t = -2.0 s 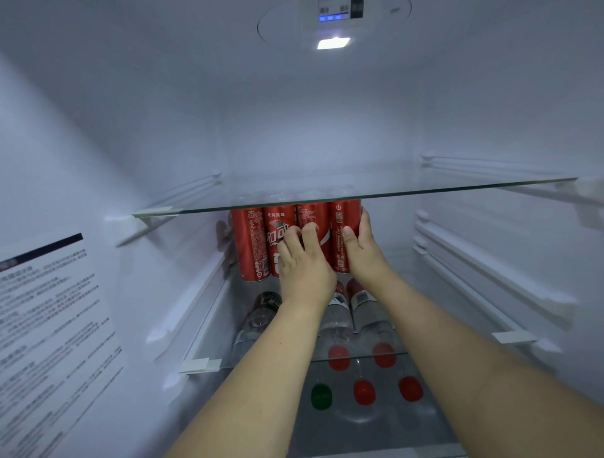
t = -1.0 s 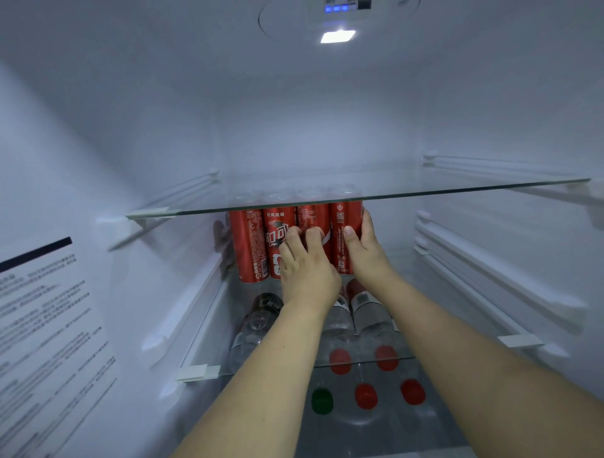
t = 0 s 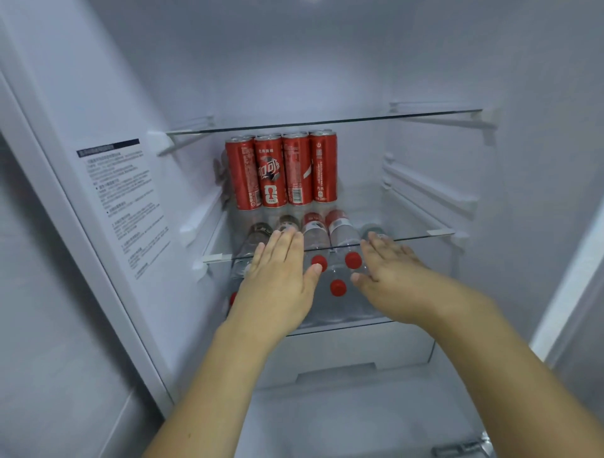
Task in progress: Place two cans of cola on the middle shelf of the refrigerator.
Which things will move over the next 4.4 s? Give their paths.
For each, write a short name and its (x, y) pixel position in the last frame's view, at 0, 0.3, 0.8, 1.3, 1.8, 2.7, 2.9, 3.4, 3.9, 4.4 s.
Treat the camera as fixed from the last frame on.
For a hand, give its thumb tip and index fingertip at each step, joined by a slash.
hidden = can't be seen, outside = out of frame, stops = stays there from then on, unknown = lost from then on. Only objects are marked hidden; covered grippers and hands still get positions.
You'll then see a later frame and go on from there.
left hand: (316, 258)/(299, 223) (304, 268)/(282, 233) (224, 347)/(187, 297) outside unknown
right hand: (354, 268)/(362, 234) (339, 278)/(342, 238) (269, 331)/(262, 275) outside/(78, 417) unknown

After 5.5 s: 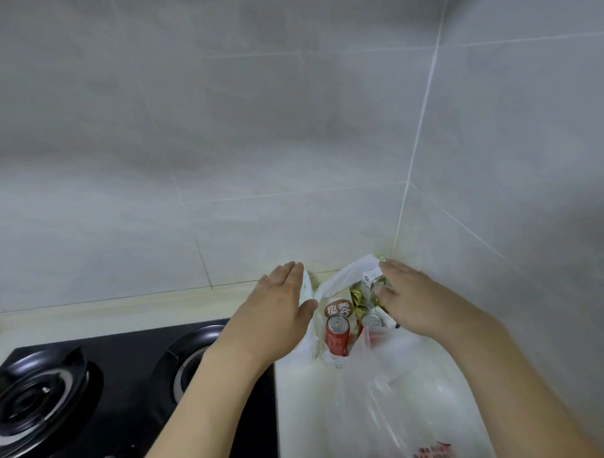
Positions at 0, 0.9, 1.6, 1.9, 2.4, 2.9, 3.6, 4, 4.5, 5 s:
red cola can: (338, 336) (338, 336) (341, 331) (341, 332) (331, 304) (311, 230) (251, 252) (201, 292) outside hidden
red cola can: (372, 330) (372, 330) (365, 329) (363, 326) (360, 302) (355, 241) (317, 235) (275, 257) (87, 393) hidden
left hand: (314, 292)/(300, 252) (340, 312)/(332, 287) (350, 333)/(340, 317) (349, 334)/(337, 321) (340, 313)/(331, 297) (323, 221)/(307, 210) (266, 203)/(246, 199) (211, 234)/(187, 232) outside unknown
right hand: (382, 282)/(380, 273) (362, 314)/(369, 302) (363, 331)/(370, 312) (359, 329)/(366, 312) (357, 305)/(363, 293) (345, 213)/(357, 211) (296, 191)/(304, 187) (247, 216)/(252, 212) outside/(21, 326) unknown

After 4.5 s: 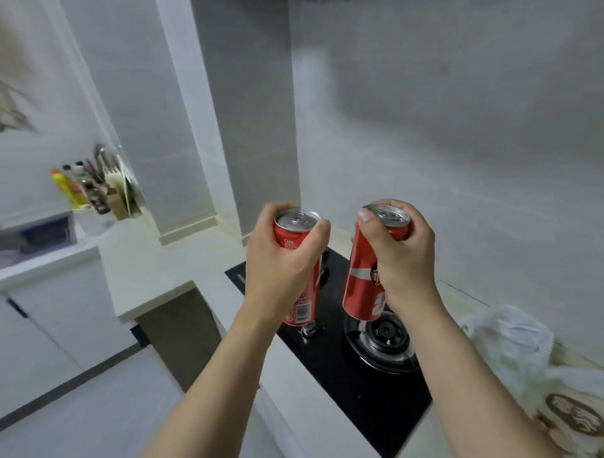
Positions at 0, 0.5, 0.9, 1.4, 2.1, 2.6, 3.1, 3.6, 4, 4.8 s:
red cola can: (298, 267) (59, 311) outside outside hidden hidden hidden hidden hidden hidden
red cola can: (375, 263) (155, 280) outside outside hidden hidden hidden hidden hidden hidden
left hand: (326, 221)/(308, 213) (86, 250)/(60, 239) outside unknown
right hand: (358, 210)/(366, 210) (121, 229)/(149, 221) outside outside unknown

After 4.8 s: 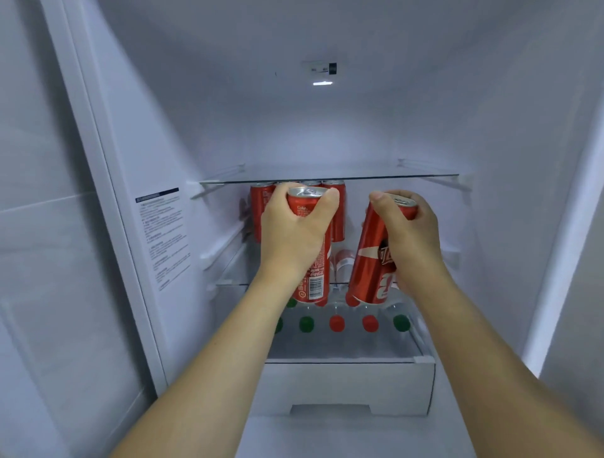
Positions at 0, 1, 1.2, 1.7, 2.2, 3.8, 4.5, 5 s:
red cola can: (310, 245) (330, 229) (342, 227) (349, 222) (360, 219) (357, 212) hidden hidden
red cola can: (380, 249) (383, 231) (390, 228) (388, 226) (389, 226) (384, 223) (359, 213) (356, 211)
left hand: (333, 189)/(317, 191) (347, 191)/(332, 192) (358, 191)/(342, 192) (367, 189)/(347, 188) (372, 194)/(360, 189) (354, 207)/(353, 179) (336, 222)/(325, 184) (334, 224)/(325, 186)
right hand: (372, 189)/(381, 192) (372, 190)/(385, 191) (383, 185)/(396, 191) (379, 189)/(391, 190) (375, 205)/(390, 205) (376, 205)/(390, 202) (349, 204)/(366, 199) (347, 208)/(362, 201)

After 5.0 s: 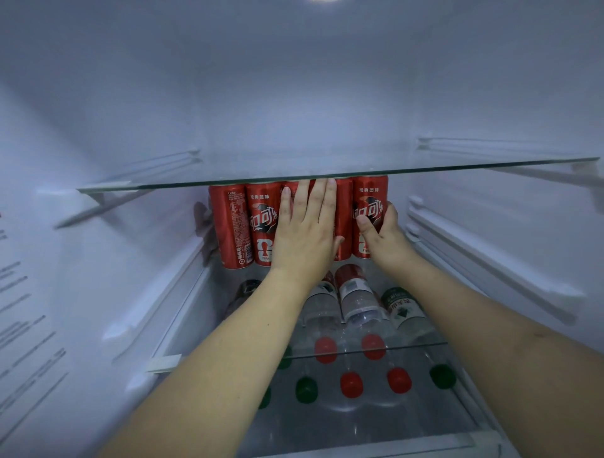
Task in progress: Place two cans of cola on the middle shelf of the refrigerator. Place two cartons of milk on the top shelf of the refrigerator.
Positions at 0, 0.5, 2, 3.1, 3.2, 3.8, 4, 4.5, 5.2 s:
red cola can: (370, 216) (370, 216) (411, 266) hidden hidden hidden hidden hidden hidden
left hand: (339, 235)/(325, 180) (339, 237)/(323, 181) outside unknown
right hand: (356, 212)/(374, 200) (358, 212)/(377, 203) outside/(294, 451) unknown

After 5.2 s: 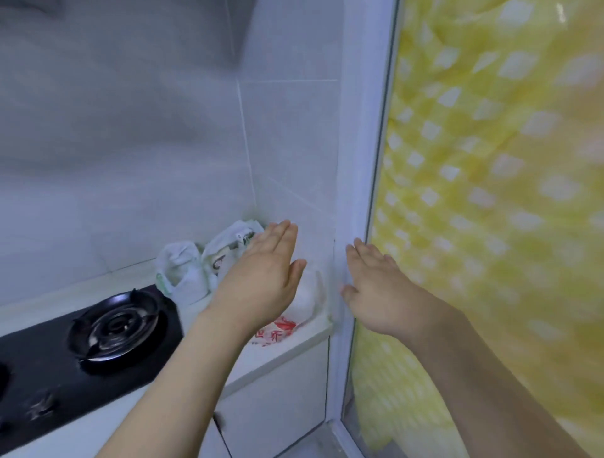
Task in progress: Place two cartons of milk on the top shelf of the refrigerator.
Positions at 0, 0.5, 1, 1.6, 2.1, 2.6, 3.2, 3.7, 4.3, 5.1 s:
small white milk carton: hidden (247, 239) (247, 239) (247, 239) (247, 239) (248, 240) (234, 223) (179, 207) (131, 234) outside
small white milk carton: hidden hidden hidden (246, 255) (246, 255) (245, 259) (237, 244) (213, 222) (161, 223) (16, 315)
left hand: (301, 255)/(292, 218) (208, 242)/(200, 218) (203, 220)/(198, 205) (202, 217)/(198, 204) (228, 229)/(236, 221) (237, 238)/(249, 225) (230, 226)/(231, 212) (184, 206)/(174, 192) (140, 226)/(118, 213) outside
right hand: (343, 276)/(348, 236) (249, 246)/(253, 219) (241, 220)/(243, 203) (237, 221)/(237, 211) (247, 251)/(241, 240) (251, 257)/(242, 248) (242, 247)/(241, 238) (212, 228)/(215, 217) (157, 230)/(157, 215) (16, 322)/outside

